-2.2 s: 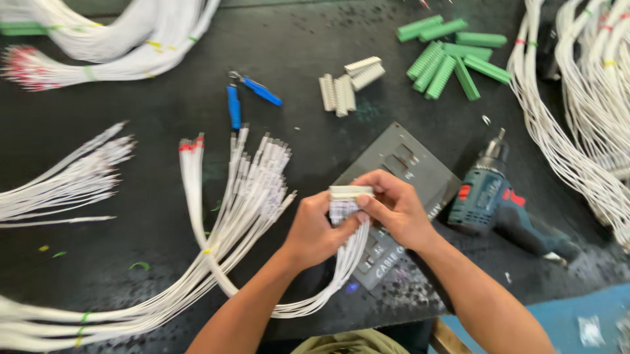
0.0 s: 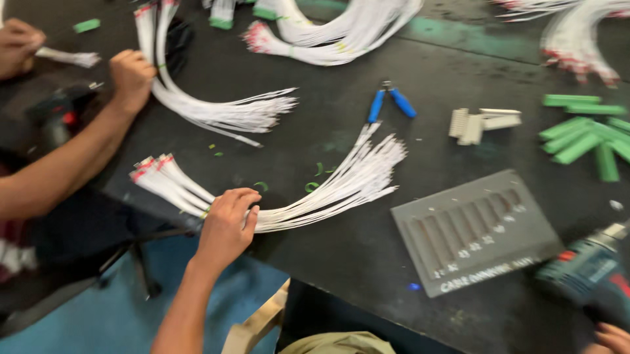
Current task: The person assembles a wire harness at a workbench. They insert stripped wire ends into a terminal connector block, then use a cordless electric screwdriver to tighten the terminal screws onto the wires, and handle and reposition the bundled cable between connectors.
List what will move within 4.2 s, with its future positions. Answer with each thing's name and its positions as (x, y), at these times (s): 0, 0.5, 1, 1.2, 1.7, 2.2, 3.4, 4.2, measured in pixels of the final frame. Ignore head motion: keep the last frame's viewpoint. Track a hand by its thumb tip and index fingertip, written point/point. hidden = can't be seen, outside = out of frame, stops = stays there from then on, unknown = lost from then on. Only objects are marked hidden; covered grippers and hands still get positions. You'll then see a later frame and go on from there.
white wire bundle with green tie and red tips: (279, 222) (279, 222) (257, 225) (262, 227) (261, 231) (313, 320) (290, 157) (282, 148)
beige terminal connector block: (475, 129) (475, 129) (475, 129) (475, 129) (475, 129) (475, 129) (475, 129) (447, 118)
left hand: (255, 209)/(257, 196) (210, 232)/(209, 218) (207, 230)/(213, 214) (200, 230)/(206, 219) (212, 252)/(229, 242) (284, 297)/(300, 288) (418, 201)/(415, 207) (402, 176)/(402, 178)

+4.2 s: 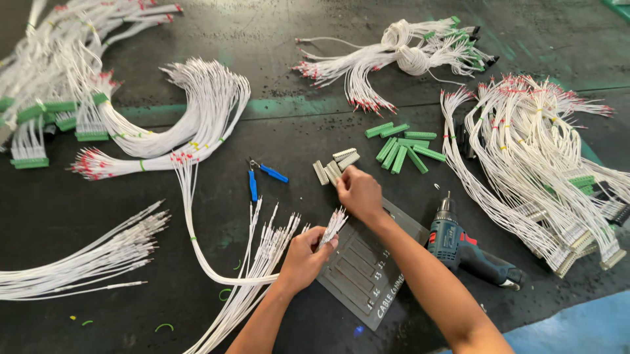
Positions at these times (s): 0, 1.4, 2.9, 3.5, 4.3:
white wire bundle with green tie and red tips: (213, 275) (219, 274) (233, 274) stops
beige terminal connector block: (337, 173) (366, 247) stops
left hand: (335, 241)/(335, 242) (342, 245)/(339, 240) (366, 271)/(362, 262) (355, 258)/(354, 257) (364, 270)/(363, 267)
right hand: (333, 178)/(343, 180) (370, 257)/(375, 247) (397, 247)/(391, 242) (393, 257)/(391, 248) (380, 262)/(382, 260)

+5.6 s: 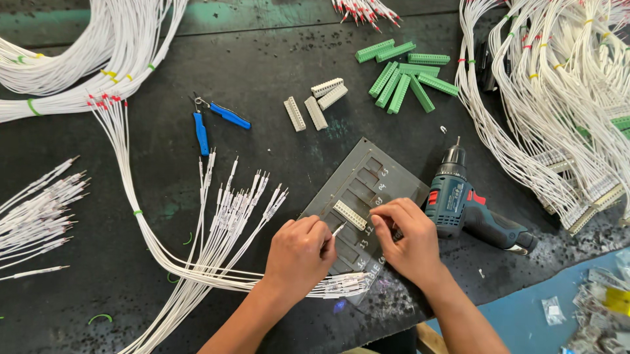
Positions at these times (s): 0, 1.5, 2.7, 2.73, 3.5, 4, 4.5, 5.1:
white wire bundle with green tie and red tips: (165, 263) (165, 268) (158, 269) (158, 269) (154, 264) (151, 269) (157, 279) (160, 278)
teal Bosch cordless screwdriver: (448, 200) (448, 200) (444, 253) (445, 253) (404, 245) (402, 238) (442, 246) (443, 247)
left hand: (329, 239)/(321, 246) (337, 242)/(329, 247) (337, 244)/(329, 251) (337, 244)/(329, 250) (334, 244)/(327, 249) (333, 247)/(327, 251) (341, 301)/(334, 296) (340, 276)/(334, 271)
right hand: (374, 218)/(375, 214) (469, 244)/(477, 212) (433, 282)/(429, 264) (434, 282)/(429, 263) (437, 264)/(425, 233) (439, 265)/(422, 236) (433, 273)/(428, 252) (431, 271)/(432, 249)

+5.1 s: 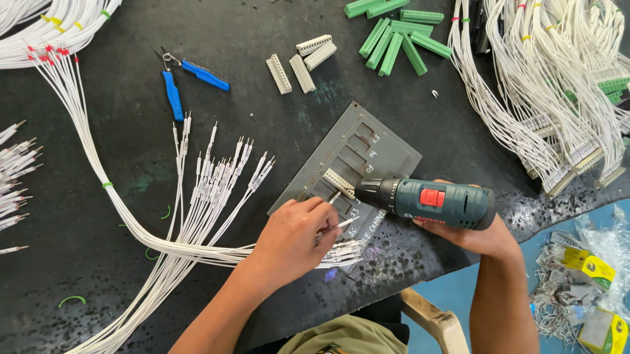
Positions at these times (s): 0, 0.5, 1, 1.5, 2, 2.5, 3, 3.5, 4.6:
teal Bosch cordless screwdriver: (434, 202) (434, 202) (436, 203) (439, 202) (440, 201) (438, 205) (435, 209) (425, 203) (415, 192)
left hand: (335, 232)/(328, 227) (326, 214)/(323, 214) (320, 209)/(321, 206) (317, 208)/(313, 207) (317, 206)/(313, 207) (319, 207)/(317, 207) (314, 211)/(319, 202) (315, 208)/(319, 196) (332, 234)/(334, 220)
right hand: (422, 225)/(423, 204) (422, 225)/(423, 204) (421, 225)/(422, 206) (422, 225)/(423, 204) (422, 225)/(422, 207) (422, 229)/(424, 211) (416, 237)/(417, 216) (417, 232)/(415, 213) (423, 225)/(418, 203)

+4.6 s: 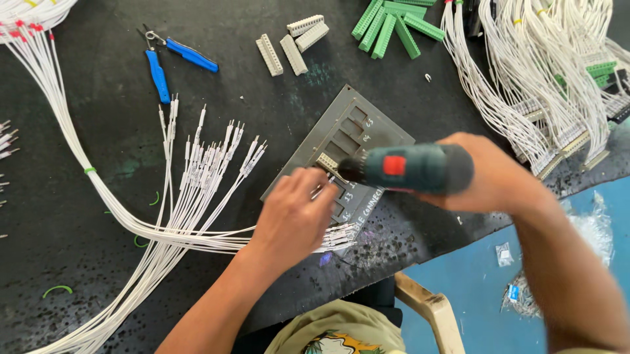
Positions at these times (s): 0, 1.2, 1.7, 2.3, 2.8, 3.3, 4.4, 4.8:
white wire bundle with green tie and red tips: (131, 224) (141, 211) (141, 208) (137, 212) (133, 220) (135, 215) (140, 221) (138, 221)
teal Bosch cordless screwdriver: (408, 168) (420, 177) (421, 179) (422, 180) (417, 184) (441, 194) (430, 196) (441, 197)
left hand: (327, 210)/(328, 196) (333, 200)/(327, 201) (332, 196)/(325, 203) (335, 196)/(328, 204) (335, 200)/(336, 191) (334, 194)/(332, 191) (334, 209)/(335, 200) (330, 233)/(326, 229)
right hand: (416, 200)/(411, 178) (410, 203)/(412, 187) (409, 204)/(410, 184) (409, 205)/(411, 187) (407, 209)/(407, 193) (427, 222)/(428, 205) (448, 214)/(433, 187) (429, 218)/(430, 205)

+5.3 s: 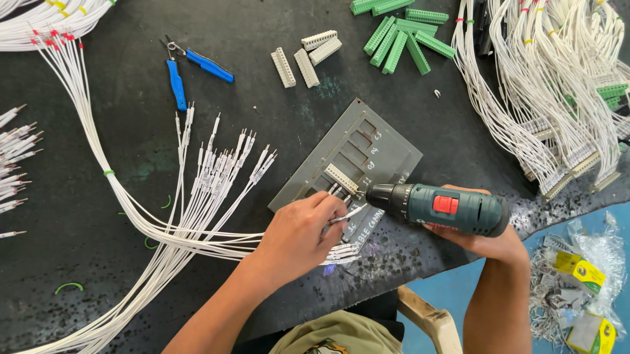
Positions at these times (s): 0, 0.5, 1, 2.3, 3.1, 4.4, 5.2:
left hand: (339, 228)/(337, 217) (333, 203)/(329, 200) (331, 200)/(323, 206) (333, 206)/(326, 212) (328, 208)/(327, 204) (336, 250)/(328, 248) (335, 217)/(329, 217)
right hand: (432, 231)/(432, 207) (430, 229)/(429, 209) (430, 229)/(429, 209) (433, 231)/(431, 211) (421, 238)/(423, 222) (426, 231)/(419, 214) (425, 220)/(425, 200)

